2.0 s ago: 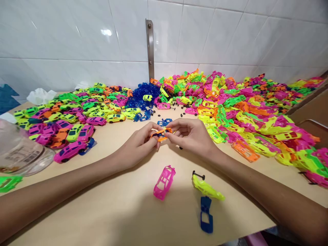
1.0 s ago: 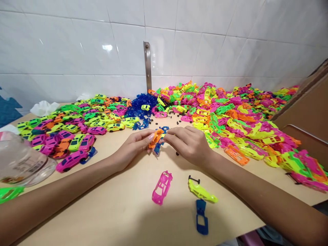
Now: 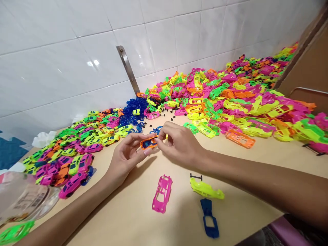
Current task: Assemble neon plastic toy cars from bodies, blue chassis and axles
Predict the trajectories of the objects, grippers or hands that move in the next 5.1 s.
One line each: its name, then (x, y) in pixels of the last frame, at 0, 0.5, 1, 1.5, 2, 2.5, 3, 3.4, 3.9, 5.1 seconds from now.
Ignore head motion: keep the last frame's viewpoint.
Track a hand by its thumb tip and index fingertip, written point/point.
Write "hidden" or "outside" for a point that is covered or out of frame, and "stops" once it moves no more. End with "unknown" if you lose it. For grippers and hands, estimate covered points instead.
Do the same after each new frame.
orange toy car body: (149, 142) (149, 145) (148, 146) (150, 146) (150, 149) (148, 145) (141, 139) (143, 142) (145, 146) (146, 147)
blue plastic car insert: (149, 143) (150, 144) (148, 146) (150, 144) (150, 147) (148, 145) (141, 140) (144, 143) hidden hidden
neon yellow car base: hidden hidden (155, 140) (155, 140) (155, 140) (155, 140) (155, 140) (159, 140) (135, 146) (139, 148)
left hand: (152, 149)/(148, 139) (152, 146)/(148, 140) (152, 148)/(147, 142) (152, 147)/(152, 139) (152, 149)/(155, 146) (153, 147)/(153, 141) (147, 141)/(145, 138) (149, 144)/(147, 138) (153, 149)/(153, 145) unknown
right hand: (160, 139)/(163, 142) (159, 141)/(160, 143) (158, 143)/(155, 137) (161, 144)/(161, 147) (158, 145)/(164, 149) (155, 143)/(162, 145) (163, 122)/(167, 129) (165, 139)/(163, 138) (157, 142)/(144, 140) (156, 149)/(148, 142)

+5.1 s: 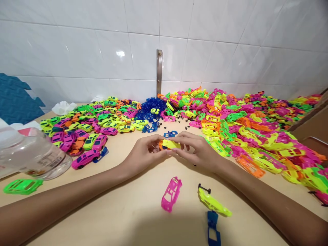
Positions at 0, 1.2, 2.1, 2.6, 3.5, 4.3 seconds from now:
orange toy car body: (165, 146) (167, 149) (164, 151) (166, 146) (170, 139) (173, 139)
neon yellow car base: (171, 144) (175, 149) (168, 150) (173, 148) (176, 143) (176, 144)
right hand: (174, 150)/(168, 142) (173, 150)/(173, 148) (169, 148)/(170, 148) (170, 145)/(174, 145) (174, 140)/(177, 137) (174, 141)/(181, 137)

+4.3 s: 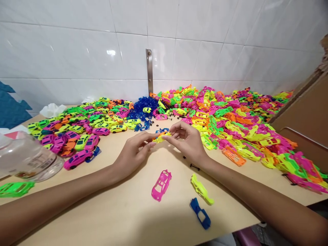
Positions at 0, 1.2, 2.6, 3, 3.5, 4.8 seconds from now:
orange toy car body: (162, 135) (161, 137) (158, 135) (156, 139) stops
right hand: (162, 137)/(170, 133) (161, 141)/(172, 142) (166, 136)/(167, 135) (165, 139)/(162, 140) (165, 143)/(161, 143) (164, 145)/(160, 143)

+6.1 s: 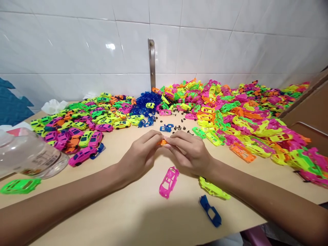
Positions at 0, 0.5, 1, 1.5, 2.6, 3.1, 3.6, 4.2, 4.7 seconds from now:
orange toy car body: (163, 143) (162, 136) (164, 142) (158, 136) (145, 124) (156, 135) hidden hidden (152, 140)
neon yellow car base: hidden hidden hidden (161, 136) (147, 125) (158, 136) (160, 137) (159, 137) (151, 142)
black wheel axle: hidden hidden hidden hidden (153, 120) (164, 134) (163, 136) (164, 137) hidden
left hand: (159, 146)/(168, 144) (160, 140)/(164, 135) (163, 146)/(169, 142) (165, 138)/(163, 134) (151, 121)/(150, 123) (159, 134)/(163, 134) (162, 136)/(166, 135) (164, 137)/(166, 138) (160, 140)/(164, 138)
right hand: (169, 147)/(164, 145) (170, 144)/(166, 139) (172, 144)/(168, 144) (177, 132)/(176, 133) (154, 119)/(156, 119) (165, 139)/(158, 132) (165, 140)/(158, 132) (165, 142)/(158, 133) (164, 145)/(156, 138)

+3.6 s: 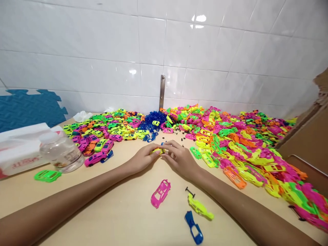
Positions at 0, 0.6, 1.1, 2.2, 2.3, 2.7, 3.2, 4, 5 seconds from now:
neon yellow car base: (159, 151) (159, 151) (152, 155) (152, 152) (154, 157) (154, 150) (154, 152) hidden (152, 152)
black wheel axle: (162, 151) (163, 151) hidden hidden hidden (157, 148) (156, 149) hidden hidden
left hand: (162, 150)/(165, 150) (163, 152)/(165, 153) (159, 153)/(163, 153) (161, 152)/(159, 156) (164, 154)/(161, 158) (163, 149)/(162, 152) (162, 151)/(160, 155) (159, 143)/(158, 148) (161, 144)/(162, 149)
right hand: (164, 154)/(158, 147) (163, 156)/(159, 148) (162, 158)/(156, 152) (162, 157)/(156, 153) (163, 159)/(157, 156) (167, 153)/(163, 142) (168, 151)/(163, 145) (184, 136)/(180, 136) (183, 146)/(182, 146)

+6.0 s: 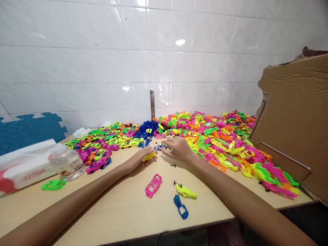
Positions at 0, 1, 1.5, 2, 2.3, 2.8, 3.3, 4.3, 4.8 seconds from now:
neon yellow car base: (149, 156) (147, 152) (151, 146) (148, 152) (151, 147) (150, 147) (152, 146) (146, 148) (143, 147)
black wheel axle: hidden (178, 148) (154, 141) (149, 147) (153, 145) (154, 146) (155, 146) hidden hidden
left hand: (154, 149)/(157, 156) (151, 147)/(154, 150) (151, 141)/(152, 139) (153, 144)/(153, 143) (154, 142)/(153, 147) (154, 142)/(155, 146) (154, 152)/(157, 148) (151, 150)/(153, 150) (148, 149)/(151, 148)
right hand: (161, 148)/(162, 145) (177, 156)/(179, 154) (154, 141)/(154, 139) (151, 148)/(146, 144) (152, 149)/(151, 143) (153, 151)/(151, 145) (154, 150)/(155, 148) (151, 151)/(147, 145) (148, 150)/(147, 147)

